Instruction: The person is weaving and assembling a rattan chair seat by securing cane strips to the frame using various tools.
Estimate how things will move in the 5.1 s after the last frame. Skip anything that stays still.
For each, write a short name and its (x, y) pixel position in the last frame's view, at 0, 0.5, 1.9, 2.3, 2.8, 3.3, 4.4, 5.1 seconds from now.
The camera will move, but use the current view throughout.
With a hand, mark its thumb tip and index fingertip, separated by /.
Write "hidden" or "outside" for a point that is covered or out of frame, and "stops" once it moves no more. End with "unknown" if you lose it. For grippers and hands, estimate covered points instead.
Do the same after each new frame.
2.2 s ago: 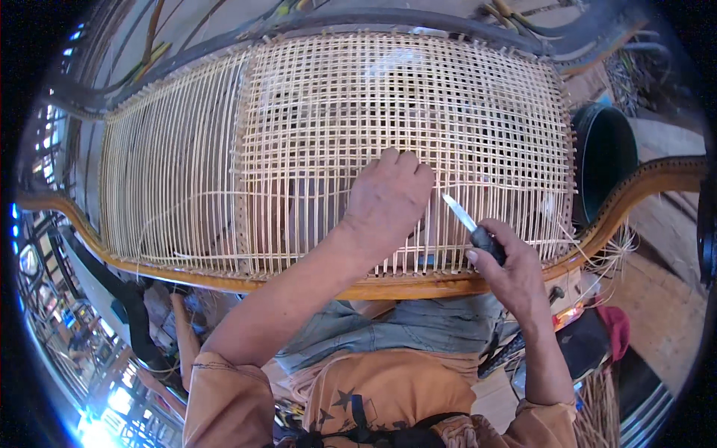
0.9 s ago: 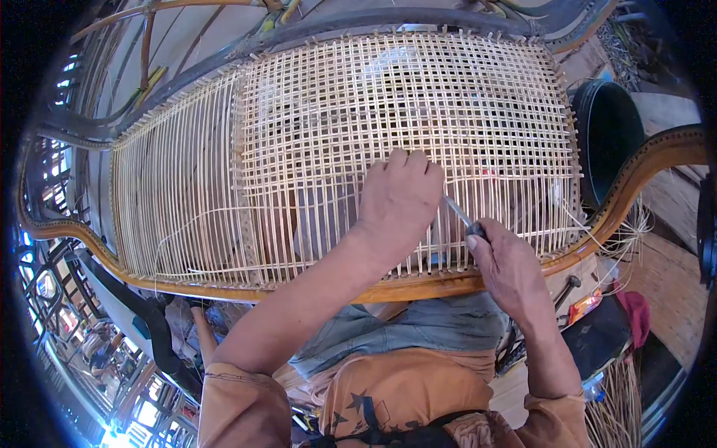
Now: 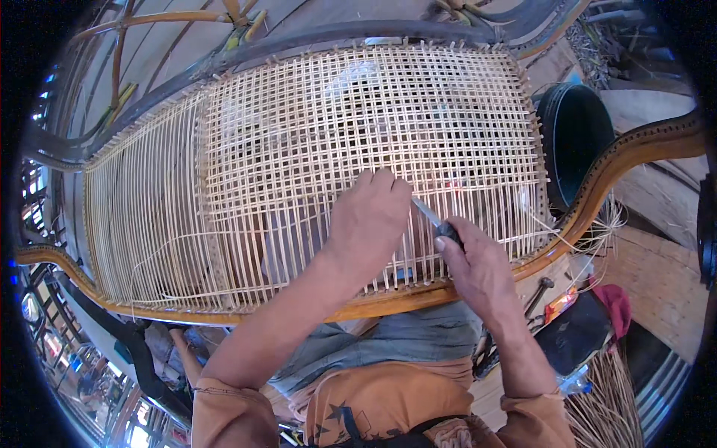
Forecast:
small knife with black handle: (441, 226) (478, 254) (516, 242) (508, 233) (507, 230) (508, 232) (514, 245) (525, 168)
left hand: (401, 209)/(400, 202) (419, 292)/(408, 247) (440, 329)/(449, 317) stops
right hand: (445, 242)/(453, 231) (484, 262)/(494, 247) (513, 257)/(519, 242) (505, 246)/(515, 231) (504, 244)/(514, 228) (505, 245)/(512, 232) (520, 256)/(527, 238) (536, 196)/(547, 186)

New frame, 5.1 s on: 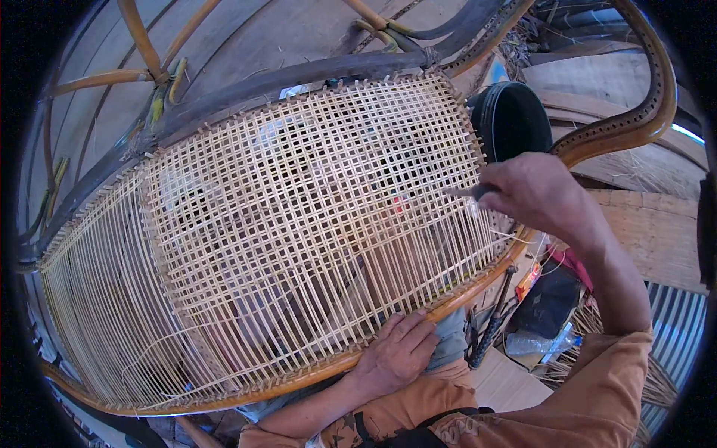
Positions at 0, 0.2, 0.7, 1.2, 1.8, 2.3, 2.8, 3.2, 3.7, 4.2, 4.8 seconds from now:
small knife with black handle: (477, 192) (474, 201) (463, 225) (390, 272) (358, 272) (338, 272) (317, 277) (298, 283) (284, 284) (255, 285) (239, 287)
long thin cane strip: (247, 310) (247, 310) (247, 310) (171, 345) (198, 328) (202, 320) (200, 319) (198, 312) (198, 311) (198, 305) (196, 301)
left hand: (427, 350)/(432, 337) (428, 349)/(433, 336) (428, 351)/(433, 339) (219, 337)/(204, 328) (201, 302)/(190, 306) stops
right hand: (493, 216)/(501, 203) (493, 230)/(499, 215) (477, 237)/(486, 225) (391, 291)/(388, 266) (375, 278)/(369, 267) (364, 281)/(360, 273) (336, 281)/(337, 274) (319, 290)/(321, 280) (300, 290)/(302, 279) (275, 290)/(282, 286) (256, 291)/(265, 285)

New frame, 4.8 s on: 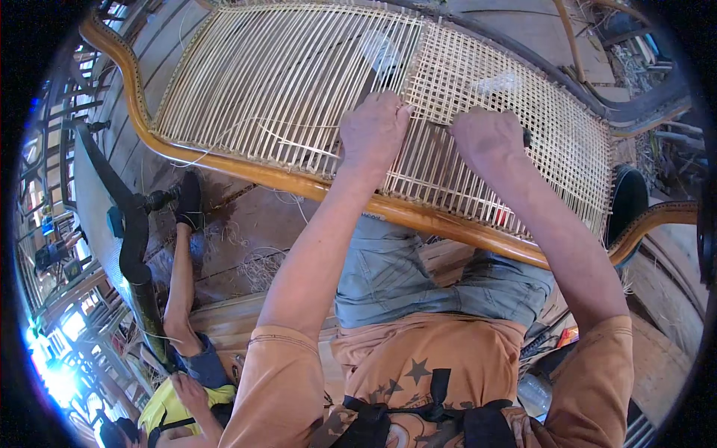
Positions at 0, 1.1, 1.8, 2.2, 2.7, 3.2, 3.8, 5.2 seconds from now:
small knife with black handle: (449, 128) (472, 132) (461, 150) (443, 131) (526, 197) (534, 136) (497, 189) (457, 152)
long thin cane strip: (392, 114) (383, 113) (372, 109) stops
left hand: (410, 109)/(392, 109) (396, 102)/(382, 102) (413, 120)/(394, 97) (413, 119)/(396, 94) (463, 186)/(464, 159) (464, 179)/(460, 143) (415, 155)/(419, 135) (393, 108)/(380, 102)
right hand: (465, 137)/(466, 143) (477, 143)/(481, 139) (459, 155)/(453, 144) (447, 136)/(443, 132) (534, 199)/(522, 194) (541, 162)/(536, 161) (507, 185)/(497, 181) (471, 154)/(467, 160)

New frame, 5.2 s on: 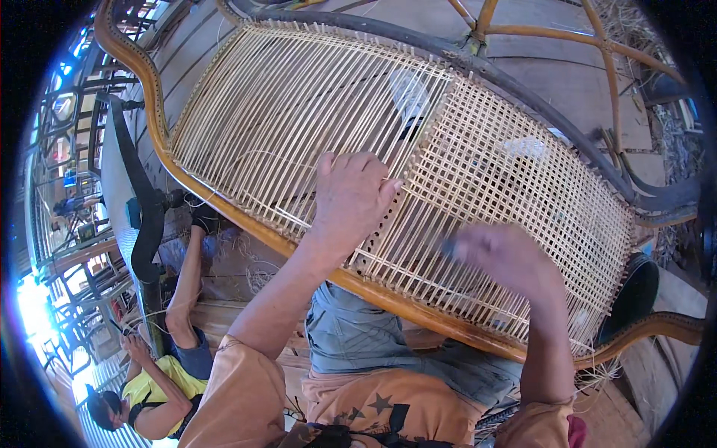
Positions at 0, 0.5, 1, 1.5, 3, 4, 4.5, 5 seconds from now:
small knife with black handle: (450, 246) (484, 249) (512, 299) (531, 255) (510, 289) (558, 279) (555, 286) (524, 255)
left hand: (395, 184)/(383, 175) (438, 215)/(425, 168) (455, 269)/(467, 247) (454, 267)/(467, 234) (417, 263)/(426, 249) (410, 259)/(423, 246) (420, 258)/(428, 239) (482, 243)/(473, 200)
right hand: (463, 255)/(461, 255) (482, 266)/(487, 249) (516, 310)/(518, 303) (536, 269)/(530, 266) (522, 282)/(519, 266) (559, 290)/(554, 282) (561, 291)/(558, 287) (532, 263)/(530, 255)

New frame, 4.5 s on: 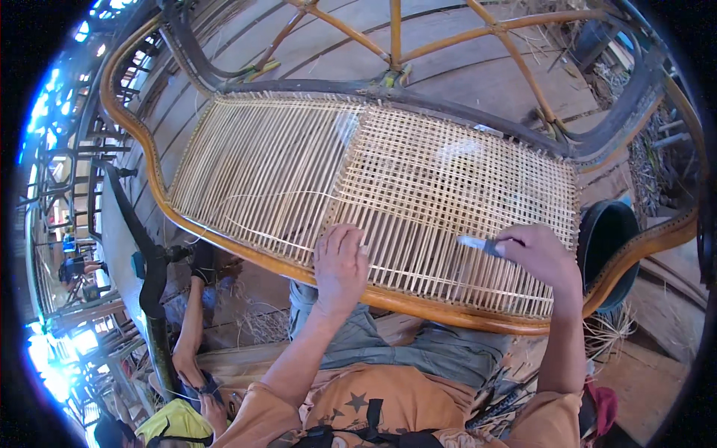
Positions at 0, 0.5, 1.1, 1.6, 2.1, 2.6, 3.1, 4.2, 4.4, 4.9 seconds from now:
small knife with black handle: (491, 246) (455, 230) (493, 327) (367, 242) (398, 182) (418, 191) (416, 192) (435, 195) (445, 199) (454, 197)
metal hammer with wrapped grip: hidden (483, 390) (508, 379) (518, 374) (510, 412) (479, 296) (476, 276) (480, 291) (485, 285) (489, 293)
left hand: (360, 250)/(361, 233) (415, 230)/(397, 196) (472, 344)/(483, 303) (392, 244)/(382, 213) (427, 189)/(418, 173) (447, 183)/(437, 190) (442, 181)/(432, 196) (463, 183)/(452, 199) (471, 187)/(463, 200) (482, 187)/(475, 204)
right hand: (496, 247)/(497, 247) (462, 233)/(464, 229) (522, 321)/(516, 317) (511, 381)/(519, 382) (506, 422)/(504, 423) (494, 309)/(498, 298) (482, 279)/(487, 273) (489, 292)/(494, 284) stops

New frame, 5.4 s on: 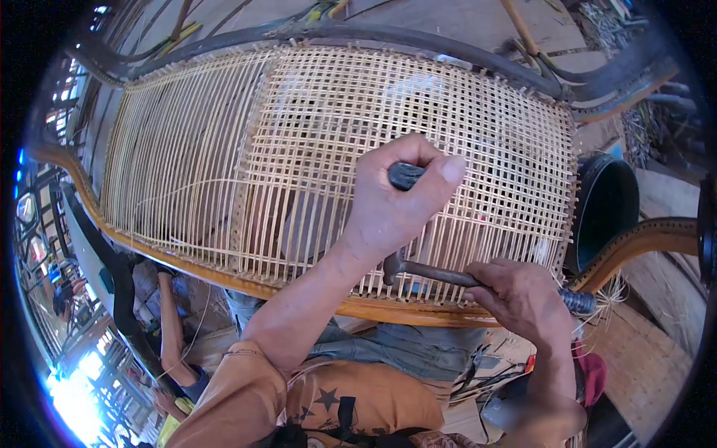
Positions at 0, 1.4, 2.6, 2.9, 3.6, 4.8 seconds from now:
small knife with black handle: (406, 177) (309, 174) (243, 174) (247, 166) (245, 163) (220, 160)
metal hammer with wrapped grip: (470, 281) (423, 274) (401, 271) (400, 267) (385, 269) (355, 259)
left hand: (454, 162)/(438, 184) (348, 148)/(345, 171) (268, 142)/(279, 165) (270, 135)/(279, 162) (270, 133)/(274, 159) (243, 134)/(254, 152)
right hand: (474, 288)/(479, 277) (428, 286)/(437, 274) (407, 282)/(415, 269) (402, 281)/(413, 270) (388, 281)/(400, 271) (360, 269)/(372, 258)

